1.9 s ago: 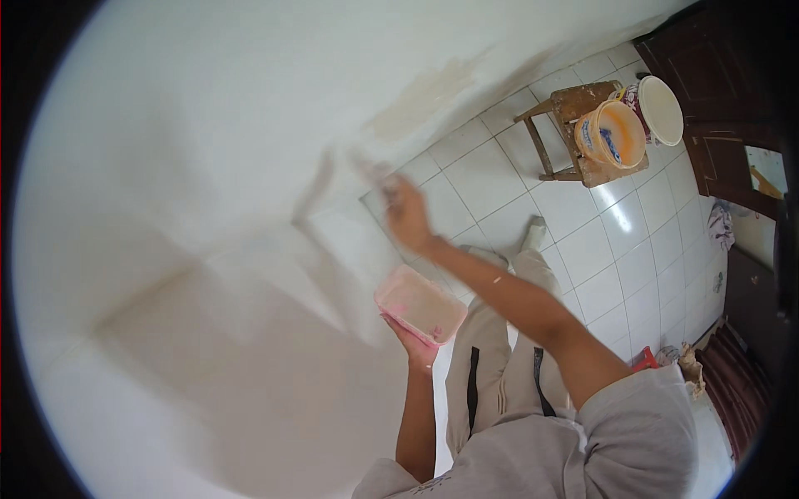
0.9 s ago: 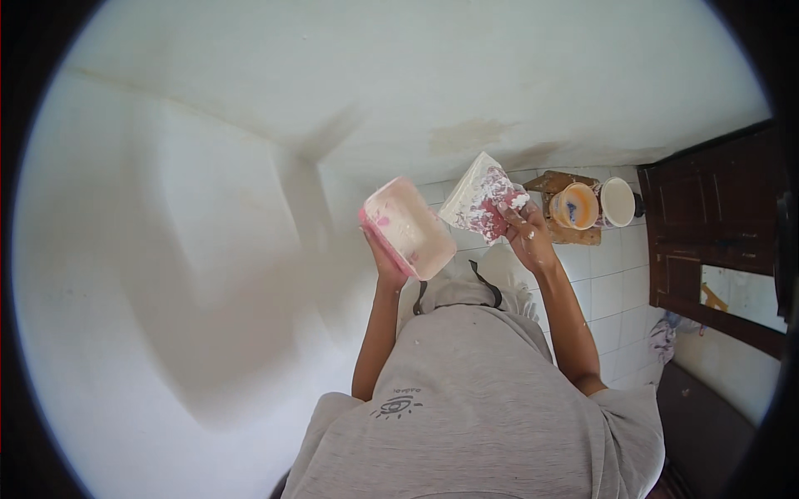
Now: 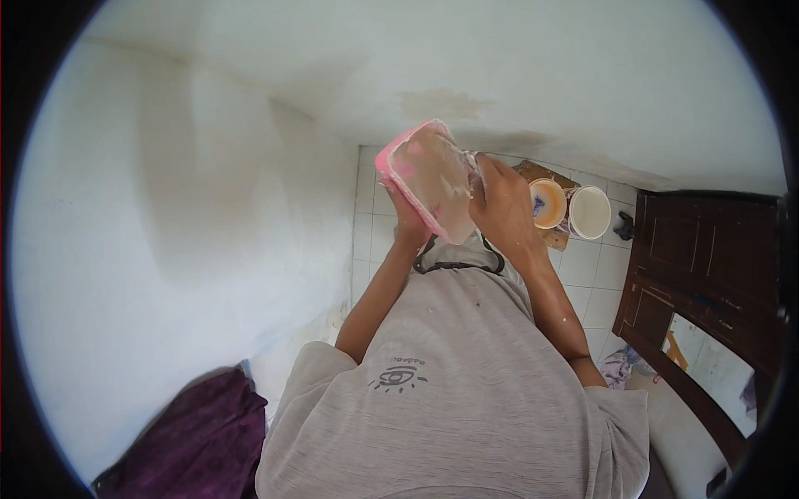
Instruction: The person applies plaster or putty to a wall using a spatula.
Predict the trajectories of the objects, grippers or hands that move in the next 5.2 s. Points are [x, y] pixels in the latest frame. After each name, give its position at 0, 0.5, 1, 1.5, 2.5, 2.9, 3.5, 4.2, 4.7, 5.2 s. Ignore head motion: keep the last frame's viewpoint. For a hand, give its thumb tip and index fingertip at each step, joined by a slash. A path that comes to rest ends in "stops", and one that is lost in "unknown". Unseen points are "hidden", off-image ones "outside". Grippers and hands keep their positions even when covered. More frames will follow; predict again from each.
pink plastic tub: [427, 178] [430, 199] [434, 209] [462, 223] [475, 246] [481, 237] [472, 235] [480, 215] [487, 214] [494, 216]
red putty scraper: [467, 175] [456, 181] [457, 200] [481, 218] [465, 264] [486, 241] [482, 234] [486, 217] [493, 217] [506, 216]
blue-handled paintbrush: [538, 205] [538, 205] [538, 205] [538, 205] [538, 205] [538, 205] [538, 205] [533, 217] [536, 231] [504, 229]
left hand: [377, 177]/[413, 150] [378, 201]/[417, 161] [384, 208]/[422, 171] [410, 210]/[458, 181] [431, 232]/[479, 215] [442, 215]/[487, 214] [453, 220]/[476, 217] [456, 194]/[479, 197] [462, 189]/[493, 196] [462, 186]/[506, 193]
right hand: [472, 188]/[468, 163] [470, 190]/[465, 171] [471, 213]/[466, 195] [497, 227]/[499, 216] [473, 277]/[480, 268] [512, 261]/[525, 241] [542, 234]/[545, 244] [526, 232]/[532, 231] [539, 260]/[543, 251] [512, 272]/[514, 253]

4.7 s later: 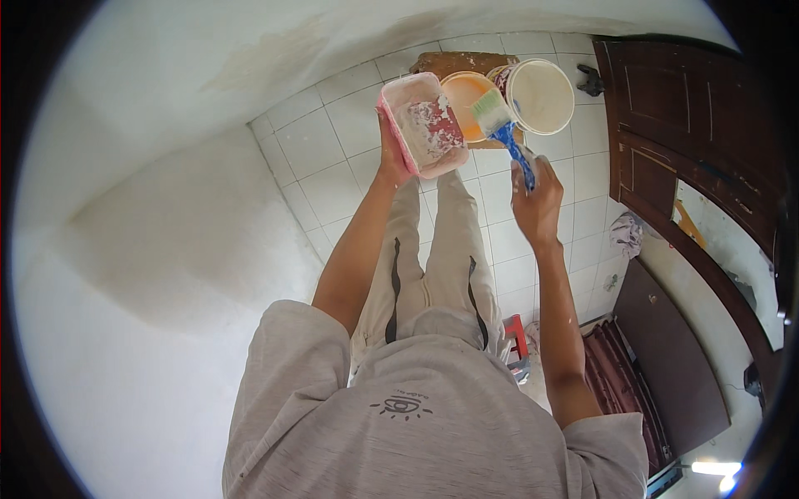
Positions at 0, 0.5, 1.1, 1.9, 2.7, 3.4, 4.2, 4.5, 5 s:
pink plastic tub: [423, 125] [434, 131] [431, 132] [390, 118] [413, 112] [437, 117] [375, 143] [371, 140] [382, 132]
red putty scraper: [433, 126] [451, 124] [458, 122] [405, 114] [419, 101] [460, 105] [386, 135] [381, 131] [395, 125]
blue-handled paintbrush: [504, 133] [457, 160] [458, 189] [475, 112] [479, 137] [463, 136] [448, 111] [450, 109] [471, 124]
left hand: [374, 107]/[422, 97] [367, 109]/[439, 90] [351, 112]/[434, 87] [337, 114]/[383, 91] [357, 109]/[407, 82] [370, 107]/[428, 78] [325, 153]/[362, 121] [322, 152]/[357, 116] [330, 142]/[371, 107]
right hand: [520, 169]/[522, 154] [490, 212]/[484, 184] [498, 238]/[494, 200] [475, 121]/[483, 115] [511, 165]/[510, 144] [491, 170]/[488, 143] [454, 124]/[456, 114] [466, 119]/[468, 109] [504, 149]/[502, 136]

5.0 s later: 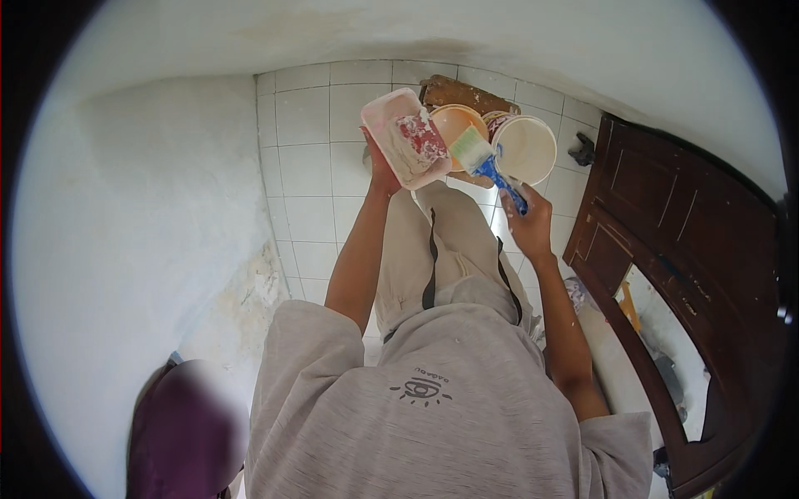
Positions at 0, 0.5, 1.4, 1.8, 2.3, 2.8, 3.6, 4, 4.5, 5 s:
pink plastic tub: [406, 138] [434, 135] [386, 155] [386, 145] [420, 135] [371, 156] [382, 175] [386, 166] [380, 159] [382, 176]
red putty scraper: [419, 137] [450, 130] [401, 153] [408, 143] [489, 163] [426, 182] [372, 160] [353, 172] [361, 186] [385, 161]
blue-handled paintbrush: [487, 166] [450, 162] [471, 150] [500, 176] hidden hidden hidden hidden hidden hidden
left hand: [359, 129]/[404, 113] [376, 121]/[435, 102] [335, 143]/[384, 123] [350, 117]/[413, 105] [310, 93]/[458, 59] [280, 135]/[386, 92] [292, 137]/[408, 108] [291, 132]/[407, 103] stops
right hand: [504, 194]/[506, 183] [473, 201]/[475, 189] [475, 159]/[482, 157] [514, 180]/[525, 150] [521, 228]/[566, 202] [434, 219]/[447, 182] [385, 201]/[400, 183] [372, 211]/[383, 192] [378, 222]/[385, 193] [389, 208]/[407, 175]

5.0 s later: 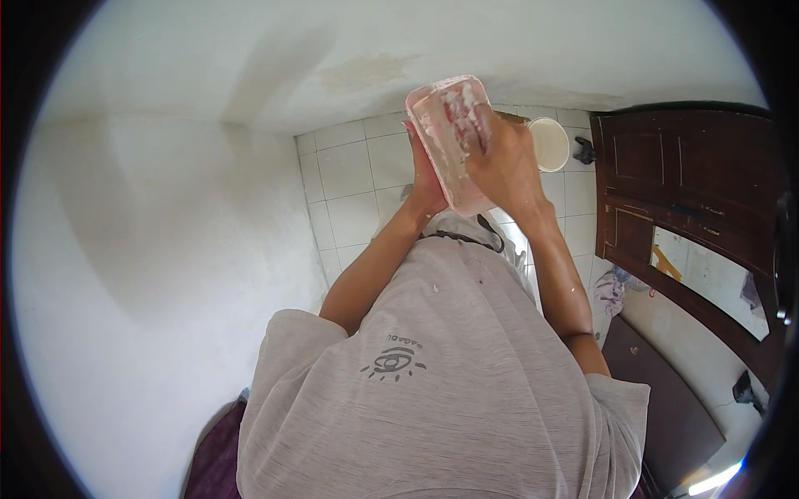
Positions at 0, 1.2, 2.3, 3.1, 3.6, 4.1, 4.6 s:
red putty scraper: [461, 122] [438, 146] [430, 137] [436, 144] [443, 142] [462, 133] [456, 136]
left hand: [400, 122]/[460, 103] [400, 125]/[455, 102] [410, 133]/[435, 101] [396, 125]/[455, 109] [396, 121]/[454, 106] stops
right hand: [468, 144]/[472, 129] [458, 152]/[460, 142] [454, 152]/[454, 138] [453, 164]/[454, 147] [461, 162]/[459, 142] [466, 150]/[470, 141] [467, 150]/[466, 133]

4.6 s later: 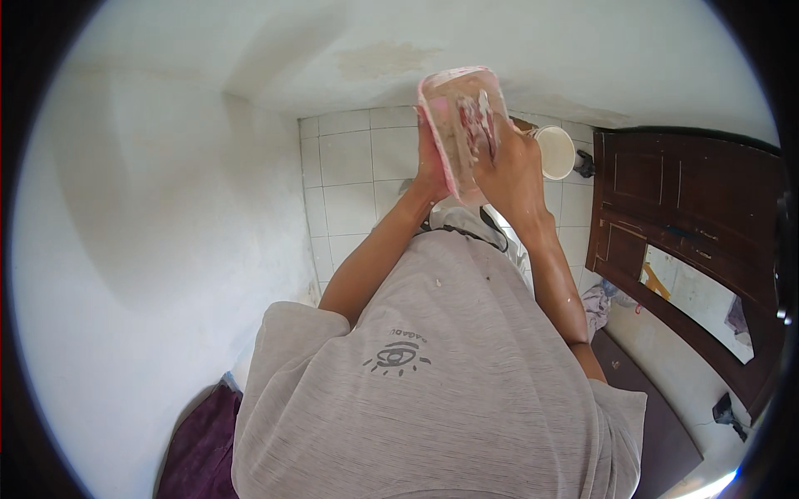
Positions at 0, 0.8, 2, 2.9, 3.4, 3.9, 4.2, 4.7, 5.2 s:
pink plastic tub: [466, 133] [468, 133] [476, 136] [560, 180] [582, 207] [579, 218] [582, 226] stops
red putty scraper: [474, 126] [463, 121] [471, 142] [588, 170] [596, 214] [606, 218] [608, 223] [601, 227] [609, 227]
left hand: [416, 107]/[469, 94] [422, 108]/[472, 95] [431, 114]/[472, 100] [536, 149]/[566, 144] [564, 187]/[587, 180] [564, 194]/[588, 186] [578, 207]/[587, 185] [584, 211]/[591, 188] [578, 201]/[590, 189]
right hand: [484, 141]/[484, 125] [475, 143]/[478, 129] [485, 155]/[490, 145] [590, 193]/[591, 179] [600, 231]/[600, 220] [605, 236]/[606, 229] [607, 241]/[609, 233] [602, 253]/[604, 236] [608, 246]/[609, 240]

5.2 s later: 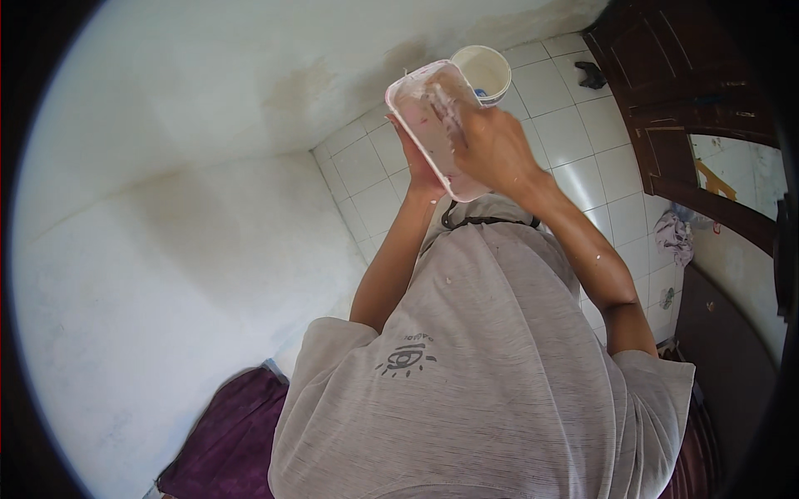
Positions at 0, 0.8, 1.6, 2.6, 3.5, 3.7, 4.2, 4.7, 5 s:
pink plastic tub: [441, 130] [449, 129] [455, 122] [458, 112] [460, 118] [474, 121] [471, 126] [446, 123] [406, 126]
red putty scraper: [444, 116] [436, 124] [467, 93] [468, 103] [479, 99] [487, 107] [489, 96] [439, 113] [394, 121]
left hand: [384, 117]/[434, 90] [391, 114]/[437, 86] [395, 108]/[442, 80] [402, 104]/[446, 79] [404, 105]/[453, 80] [414, 104]/[467, 83] [411, 108]/[468, 88] [391, 108]/[442, 87] [348, 119]/[401, 92]
right hand: [461, 139]/[465, 130] [457, 143]/[463, 133] [478, 114]/[484, 107] [483, 116]/[491, 110] [498, 114]/[500, 105] [505, 117]/[511, 112] [499, 117]/[503, 108] [455, 117]/[462, 112] [414, 128]/[419, 115]

